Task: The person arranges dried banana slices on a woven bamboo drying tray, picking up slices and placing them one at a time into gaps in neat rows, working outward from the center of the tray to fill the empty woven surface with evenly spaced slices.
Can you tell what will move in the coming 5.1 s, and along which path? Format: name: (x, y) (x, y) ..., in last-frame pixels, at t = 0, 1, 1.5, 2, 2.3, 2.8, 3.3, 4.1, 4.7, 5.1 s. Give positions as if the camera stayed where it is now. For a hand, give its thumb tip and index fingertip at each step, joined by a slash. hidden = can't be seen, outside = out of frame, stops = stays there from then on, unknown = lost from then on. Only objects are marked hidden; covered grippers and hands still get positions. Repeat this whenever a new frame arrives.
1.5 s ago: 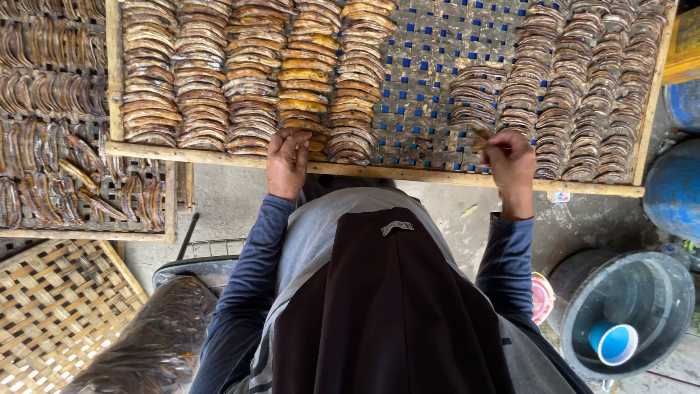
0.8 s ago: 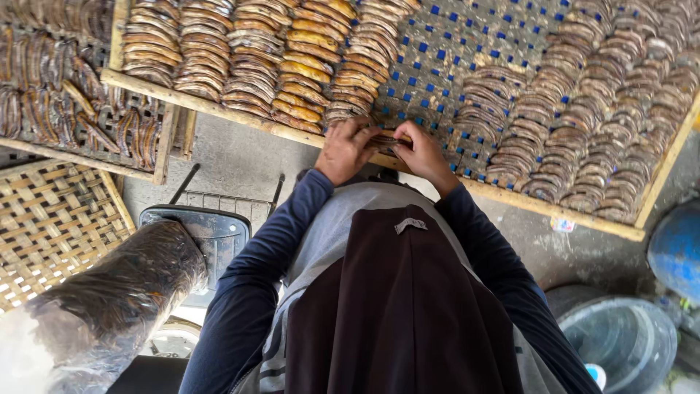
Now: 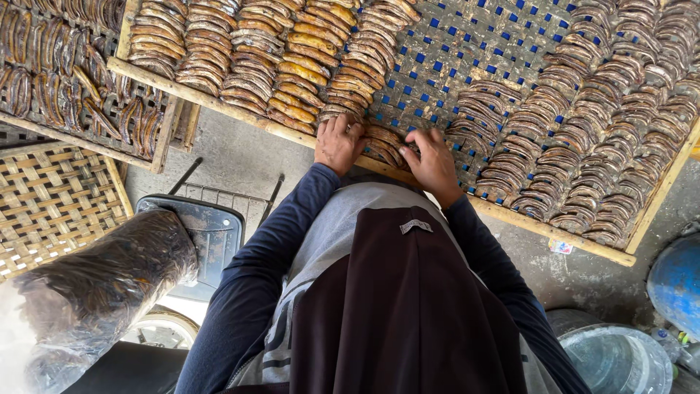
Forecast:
left hand: (367, 143)/(361, 131) (359, 136)/(362, 128) (360, 130)/(363, 122) (359, 129)/(361, 121) (364, 131)/(366, 120) (372, 129)/(372, 121) (364, 125)/(369, 119) (362, 127)/(363, 121) (363, 120)/(363, 116) (361, 122)/(362, 116)
right hand: (401, 149)/(409, 141) (525, 168)/(536, 167) unknown

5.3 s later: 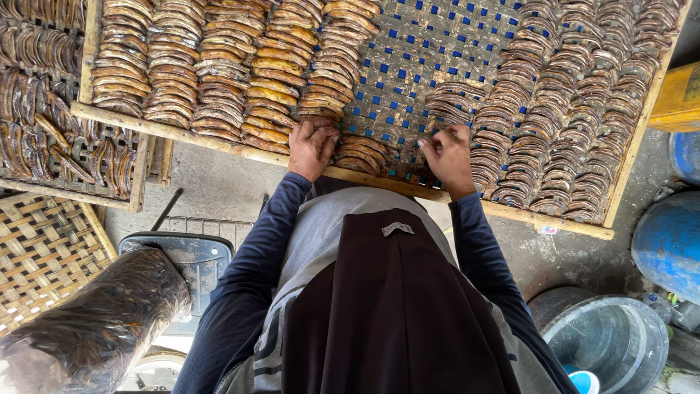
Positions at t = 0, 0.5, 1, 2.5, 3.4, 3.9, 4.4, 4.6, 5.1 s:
pale dried banana slice: (446, 130) (349, 134) (362, 132) (369, 128) (369, 128) hidden hidden hidden hidden
pale curved dried banana slice: hidden hidden hidden hidden (453, 107) (361, 104) (364, 109) (367, 108) (369, 114)
left hand: (334, 138)/(334, 132) (324, 132)/(323, 125) (346, 137)/(344, 128) (346, 121)/(341, 116) (349, 129)/(347, 125) (333, 115)/(330, 113) (347, 122)/(345, 116) (347, 121)/(345, 114) (356, 111)/(358, 105)
right hand: (424, 142)/(437, 142) (371, 126)/(374, 121) (380, 133)/(382, 128) (416, 112)/(426, 94) (447, 110)/(455, 107) (380, 117)/(377, 113) (378, 121)/(378, 117) (385, 120)/(384, 117) (386, 117)/(381, 114)

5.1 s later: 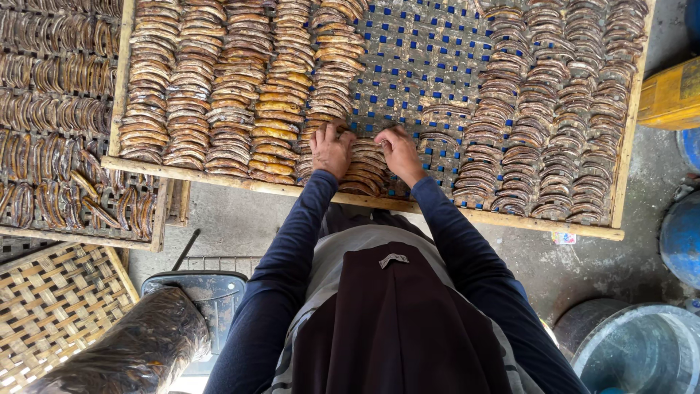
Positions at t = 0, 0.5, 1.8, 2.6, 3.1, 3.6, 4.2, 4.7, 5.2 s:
curved dried banana slice: (439, 136) (440, 133) (368, 137) (368, 137) hidden hidden hidden hidden hidden
thin dried banana slice: (445, 107) (445, 107) (445, 107) (376, 118) (362, 130) (376, 131) (376, 131) hidden hidden
golden dried banana slice: hidden hidden hidden hidden (472, 200) hidden hidden hidden (482, 167)
left hand: (354, 140)/(355, 134) (343, 143)/(346, 136) (344, 141)/(345, 135) (339, 138)/(341, 129) (355, 136)/(354, 128) (355, 136)/(354, 130) (385, 147)/(388, 140) (391, 145)/(393, 140) (380, 140)/(382, 136)
right hand: (383, 142)/(378, 140) (424, 143)/(436, 141) (399, 129)/(395, 128) (384, 120)/(386, 115) (381, 129)/(376, 126) (462, 173)/(469, 161) (454, 183)/(463, 172) (450, 193)/(461, 177) (477, 184)/(481, 177)

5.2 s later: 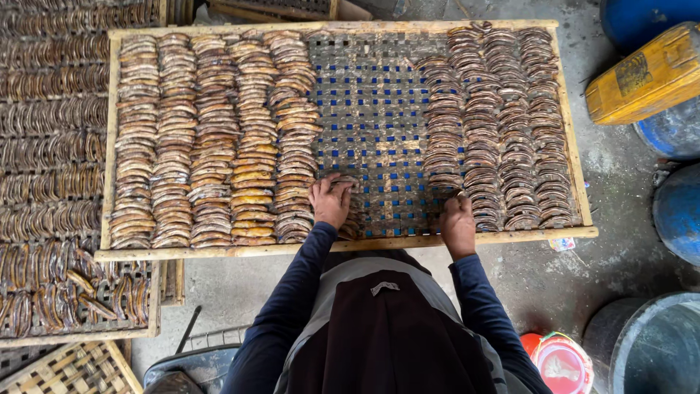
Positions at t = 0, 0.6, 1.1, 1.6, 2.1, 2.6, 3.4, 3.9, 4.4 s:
golden dried banana slice: (446, 195) (355, 176) (330, 165) (336, 164) (338, 162) (337, 162) (337, 162) (337, 162) hidden
golden-brown dried banana slice: hidden (443, 185) (443, 185) (443, 185) (443, 185) hidden hidden (445, 176) (337, 159)
left hand: (348, 189)/(350, 185) (318, 174)/(319, 168) (325, 180)/(324, 173) (326, 173)/(325, 165) (330, 175)/(328, 166) (326, 174)/(327, 169) (338, 196)/(335, 183) (336, 196)/(336, 185) (330, 199)/(331, 188)
right hand: (447, 211)/(449, 204) (365, 175)/(366, 169) (339, 167)/(339, 160) (346, 162)/(339, 157) (353, 159)/(349, 157) (423, 187)/(436, 168) (435, 187)/(435, 175) (443, 180)/(443, 177) (357, 156)/(356, 151)

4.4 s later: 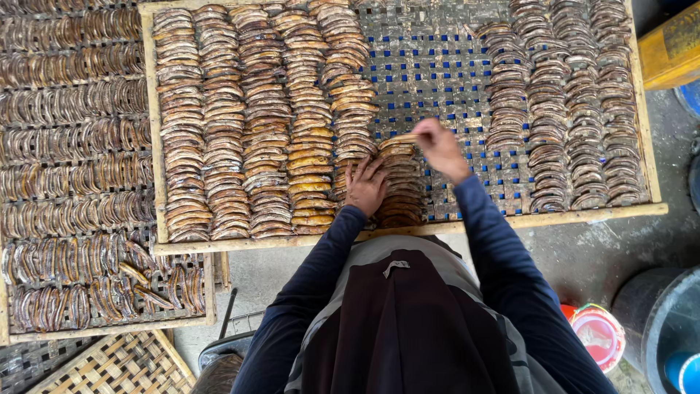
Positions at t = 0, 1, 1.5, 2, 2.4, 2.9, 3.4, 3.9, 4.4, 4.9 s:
brown dried banana slice: (504, 148) (504, 148) (504, 142) (504, 135) (519, 134) (371, 124) (384, 121) (391, 118) stops
pale yellow dried banana slice: hidden hidden hidden hidden hidden (507, 129) (507, 129) (507, 129) (507, 119) (508, 109)
left hand: (387, 182)/(387, 171) (390, 154)/(384, 139) (387, 157)/(382, 143) (387, 155)/(382, 142) (387, 156)/(382, 142) (378, 153)/(371, 139) (384, 143)/(375, 128) (383, 143)/(375, 129) (378, 137)/(373, 128) (377, 140)/(374, 134)
right hand: (418, 136)/(418, 131) (394, 131)/(391, 127) (465, 144)/(473, 129) (480, 153)/(492, 143) (509, 138)/(510, 136) (380, 117)/(380, 109) (392, 118)/(392, 111) (412, 112)/(411, 107) (479, 119)/(496, 104) (490, 121)/(493, 111)

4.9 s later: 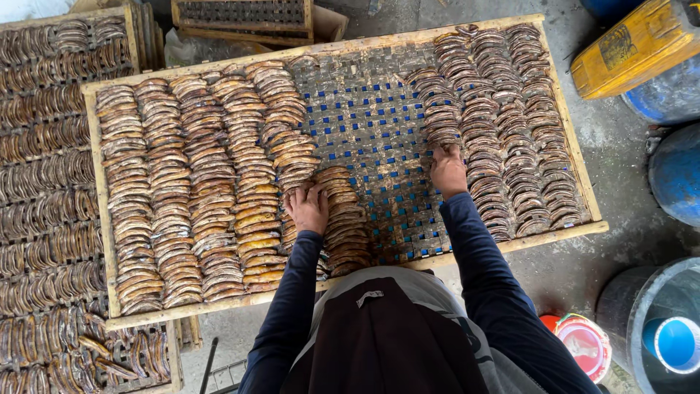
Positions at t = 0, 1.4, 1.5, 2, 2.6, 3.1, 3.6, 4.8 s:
pale yellow dried banana slice: (445, 150) (455, 159) (454, 156) (322, 169) (331, 155) (335, 155) stops
orange-brown dried banana slice: hidden hidden hidden (441, 140) (441, 140) (441, 140) hidden (361, 133)
left hand: (324, 191)/(321, 185) (328, 193)/(328, 186) (328, 193)/(329, 186) (325, 188)/(324, 181) (334, 182)/(326, 168) (335, 175)/(326, 160) (342, 173)/(329, 155) (332, 175)/(318, 159)
right hand: (432, 161)/(434, 151) (448, 158)/(448, 153) (446, 153)/(446, 149) (327, 162)/(324, 157) (340, 162)/(340, 156) (350, 151)/(347, 148) (397, 143)/(403, 132) (362, 131)/(366, 126)

